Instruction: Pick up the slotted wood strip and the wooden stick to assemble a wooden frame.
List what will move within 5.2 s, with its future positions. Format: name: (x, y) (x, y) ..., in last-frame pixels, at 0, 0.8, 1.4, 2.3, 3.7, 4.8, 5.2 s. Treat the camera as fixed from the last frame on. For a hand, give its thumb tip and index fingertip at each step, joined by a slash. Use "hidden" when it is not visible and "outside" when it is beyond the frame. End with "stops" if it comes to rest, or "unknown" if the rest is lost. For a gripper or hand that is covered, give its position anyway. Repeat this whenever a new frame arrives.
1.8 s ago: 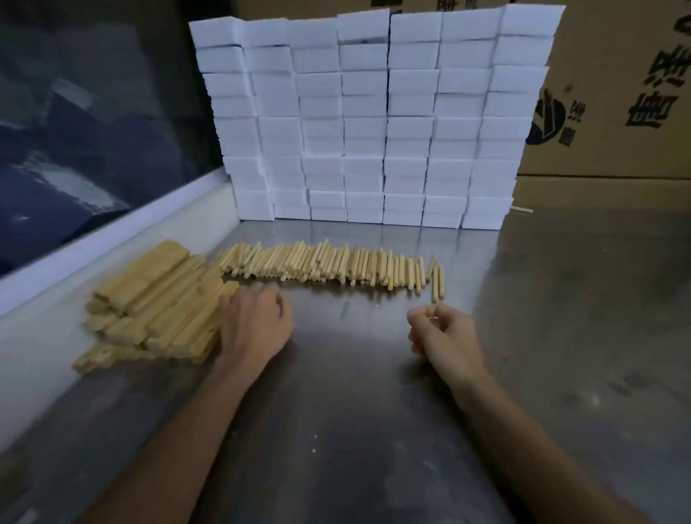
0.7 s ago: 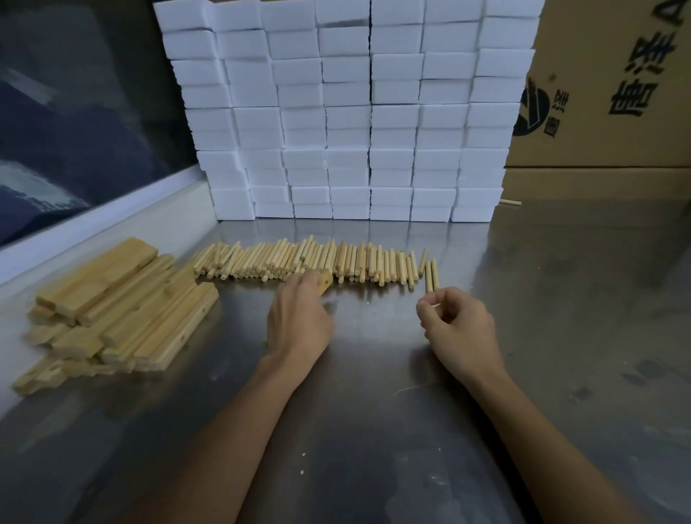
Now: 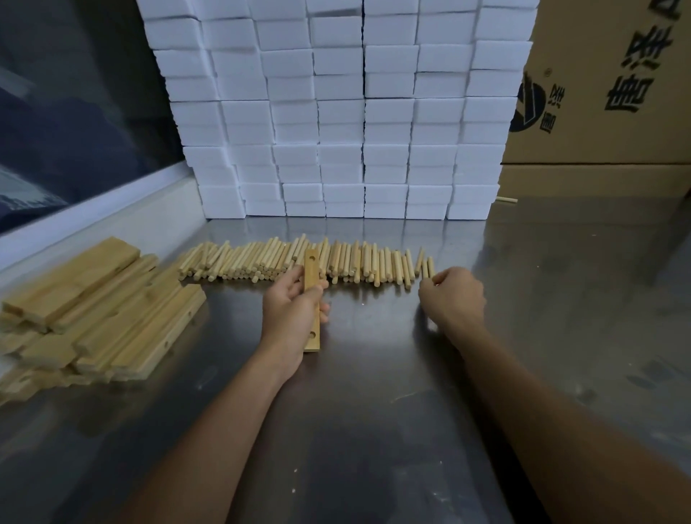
wooden strip with holes: (312, 300) (314, 300) (319, 273) (343, 281) (332, 312) stops
wooden dowel: (424, 270) (428, 282) (360, 272) (377, 276) (334, 249) (345, 250) (355, 255)
wooden dowel: (431, 268) (431, 268) hidden hidden (433, 278) (363, 289) (372, 294)
left hand: (316, 288)/(301, 263) (321, 288)/(305, 263) (326, 271)/(325, 244) (357, 268)/(362, 261) (328, 276)/(343, 278) (329, 272)/(342, 279) (334, 273)/(343, 278)
right hand: (428, 283)/(429, 297) (443, 291)/(443, 296) (391, 282)/(381, 273) (386, 269)/(388, 276) (419, 286)/(438, 279) (393, 285)/(385, 287) (388, 290)/(380, 288)

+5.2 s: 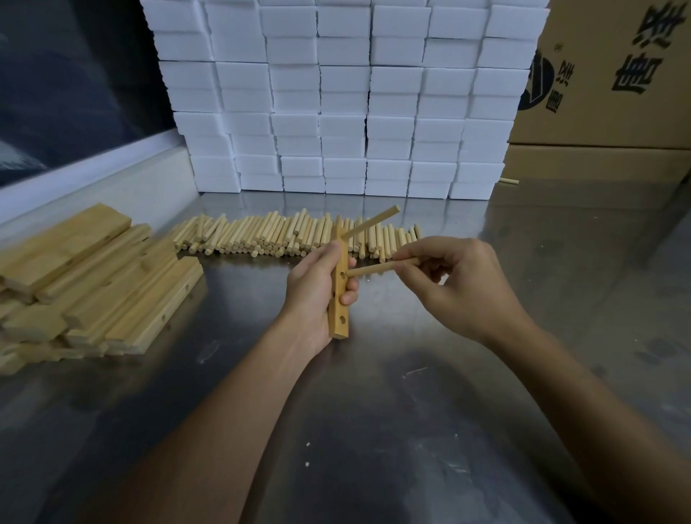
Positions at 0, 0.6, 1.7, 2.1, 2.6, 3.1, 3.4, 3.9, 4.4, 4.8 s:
wooden strip with holes: (340, 281) (339, 280) (337, 280) (330, 282) stops
wooden dowel: (370, 223) (374, 223) (371, 226) (352, 222) (356, 221) (348, 215) (330, 213) stops
wooden dowel: (382, 267) (374, 265) (370, 268) (360, 258) (364, 257) (356, 252) (342, 242) (344, 245) stops
wooden dowel: hidden hidden hidden (419, 241) (417, 238) (419, 228) (406, 257) (361, 297) (342, 300) (341, 301)
left hand: (340, 246)/(349, 252) (340, 244)/(347, 249) (339, 245)/(346, 248) (329, 247)/(337, 251) (330, 245)/(338, 250) (326, 245)/(337, 251) (313, 243)/(324, 246) (315, 242)/(328, 249) stops
right hand: (400, 262)/(392, 260) (391, 260)/(387, 260) (380, 253)/(384, 267) (437, 223)/(424, 236) (423, 248)/(427, 251) (431, 239)/(427, 241) (436, 252)/(429, 257) (378, 286)/(373, 287) (348, 293)/(347, 293) (347, 288)/(345, 293)

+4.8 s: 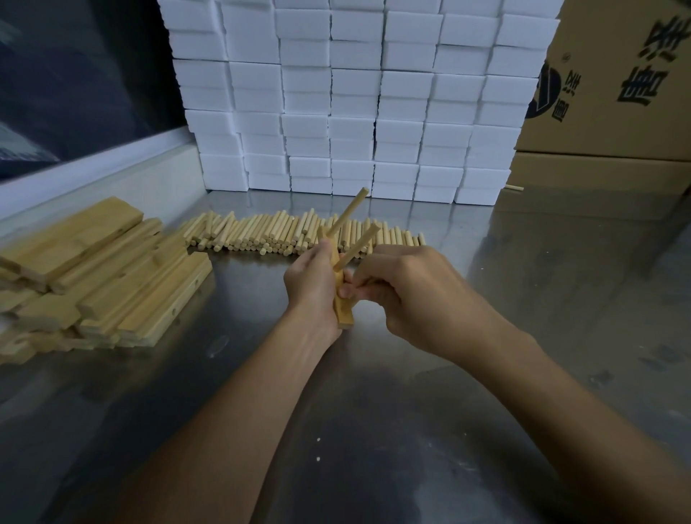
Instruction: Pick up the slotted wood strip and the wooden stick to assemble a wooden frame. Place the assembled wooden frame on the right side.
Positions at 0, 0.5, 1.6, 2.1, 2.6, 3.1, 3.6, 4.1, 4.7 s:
wooden strip with holes: (338, 278) (331, 274) (431, 245) (459, 226) (441, 217) stops
wooden dowel: (347, 213) (325, 210) (406, 194) (442, 196) (420, 188) stops
wooden dowel: (356, 247) (346, 236) (449, 209) (469, 202) (447, 193) stops
wooden dowel: (354, 299) (371, 267) (487, 224) (498, 206) (474, 197) stops
wooden strip with holes: (164, 293) (164, 293) (164, 293) (164, 293) (164, 293) (164, 293) (164, 293) (156, 302) (203, 309)
pale wooden strip with holes: (176, 306) (176, 306) (176, 306) (176, 306) (176, 306) (176, 306) (176, 306) (176, 306) (191, 316)
left hand: (328, 241)/(341, 248) (310, 240)/(324, 242) (345, 253)/(340, 244) (332, 252)/(335, 249) (334, 256)/(338, 255) (334, 256)/(337, 255) (328, 252)/(334, 255) (238, 277)/(230, 263) (244, 260)/(242, 233)
right hand: (359, 287)/(356, 292) (343, 300)/(373, 272) (448, 254)/(447, 254) (474, 228)/(477, 232) (465, 226)/(466, 226) (451, 229)/(453, 218) (416, 254)/(413, 249) (420, 255)/(417, 250) (422, 255)/(419, 251)

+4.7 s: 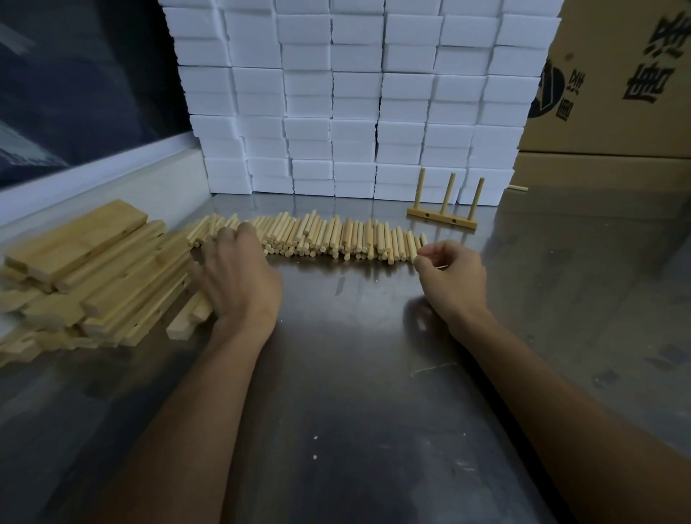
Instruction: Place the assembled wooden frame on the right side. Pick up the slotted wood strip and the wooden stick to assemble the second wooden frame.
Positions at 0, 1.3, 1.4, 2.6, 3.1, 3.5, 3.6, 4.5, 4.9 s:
wooden strip with holes: (204, 308) (326, 266) (331, 266) (356, 259) (355, 270) (330, 275) (327, 274) (328, 271) (334, 266)
wooden dowel: hidden (403, 238) (398, 239) (396, 242) (410, 243) (350, 212) (344, 211) (342, 205) (362, 204)
wooden dowel: hidden hidden hidden hidden hidden hidden hidden (396, 222) (375, 252)
pale wooden strip with holes: (192, 314) (204, 299) stops
left hand: (245, 260)/(243, 233) (330, 239)/(338, 230) (336, 241)/(342, 229) (365, 247)/(365, 218) (366, 251)/(367, 227) (327, 249)/(338, 243) (323, 250)/(333, 245) (321, 242)/(335, 244) (330, 237)/(342, 235)
right hand: (422, 254)/(419, 250) (424, 243)/(412, 243) (419, 248)/(405, 244) (403, 237)/(390, 256) (397, 232)/(391, 243) (422, 255)/(418, 258) (426, 256)/(423, 256) (408, 232)/(407, 216) (379, 252)/(375, 254)

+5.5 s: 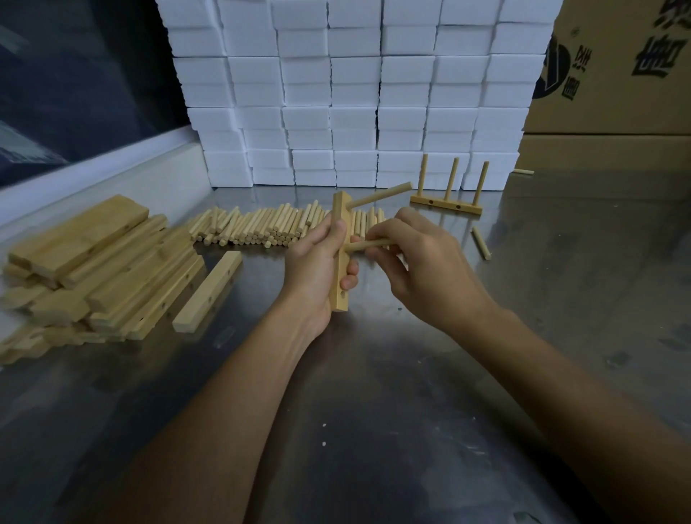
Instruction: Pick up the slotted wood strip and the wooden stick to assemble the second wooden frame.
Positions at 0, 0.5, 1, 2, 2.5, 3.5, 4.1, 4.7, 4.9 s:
wooden strip with holes: (340, 252) (349, 248) (349, 247) (335, 261) (333, 260) (326, 260) (330, 263) (322, 254) (324, 249)
wooden dowel: (380, 196) (398, 201) (398, 201) (355, 199) (352, 198) (341, 197) (346, 202) (324, 189) (319, 188)
wooden dowel: (374, 244) (385, 248) (386, 247) (364, 232) (361, 230) (351, 229) (357, 233) (342, 217) (345, 215)
wooden dowel: (480, 243) (480, 243) (480, 243) (474, 237) (465, 219) (349, 279) (349, 279) (357, 261) (377, 250)
left hand: (342, 225)/(349, 213) (356, 224)/(355, 202) (356, 220)/(356, 204) (332, 234)/(337, 230) (329, 234)/(338, 231) (316, 230)/(330, 228) stops
right hand: (371, 247)/(370, 237) (374, 235)/(381, 261) (376, 229)/(380, 261) (471, 249)/(478, 250) (468, 237)/(468, 236) (355, 278)/(337, 275) (337, 259)/(367, 280) (341, 239)/(365, 222) (333, 282)/(346, 273)

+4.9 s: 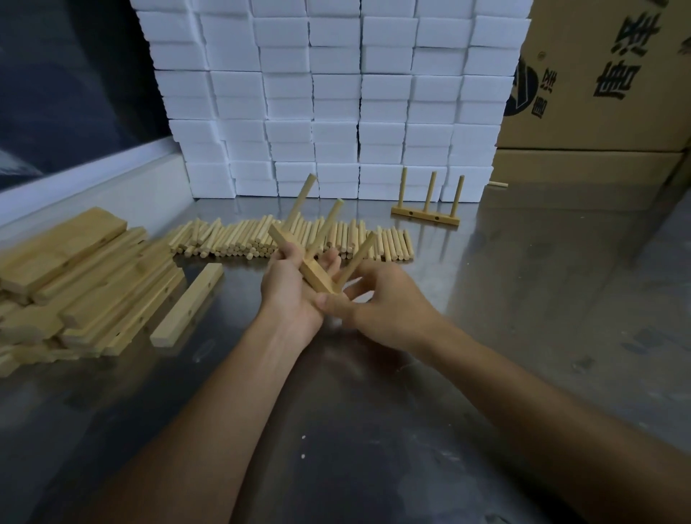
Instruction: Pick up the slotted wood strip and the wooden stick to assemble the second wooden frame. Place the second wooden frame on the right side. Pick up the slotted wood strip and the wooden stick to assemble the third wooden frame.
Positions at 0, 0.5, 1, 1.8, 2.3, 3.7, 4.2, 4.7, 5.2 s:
wooden strip with holes: (304, 261) (415, 217) (419, 221) (424, 216) stops
wooden dowel: (299, 202) (405, 172) (397, 192) (402, 189) stops
wooden dowel: (325, 228) (430, 189) (423, 196) (429, 191) stops
wooden dowel: (355, 263) (461, 207) (452, 203) (459, 191) stops
pale wooden strip with holes: (188, 305) (188, 305) (188, 305) (188, 305) (188, 305) (206, 278) (289, 273) (296, 275) (299, 277)
wooden dowel: hidden hidden hidden hidden hidden hidden hidden (393, 248) (377, 230)
left hand: (297, 241)/(313, 240) (309, 250)/(311, 245) (322, 255)/(328, 256) (328, 256)/(333, 257) (334, 256)/(337, 258) (244, 268)/(248, 245) (296, 259)/(285, 243) (300, 257)/(295, 245) (304, 259)/(300, 242)
right hand: (313, 294)/(326, 285) (435, 232)/(437, 230) (447, 231)/(448, 229) (436, 218)/(434, 216) (430, 226)/(433, 220) (378, 253)/(381, 243) (381, 244)/(388, 256) (384, 256)/(391, 259) (382, 246)/(378, 258)

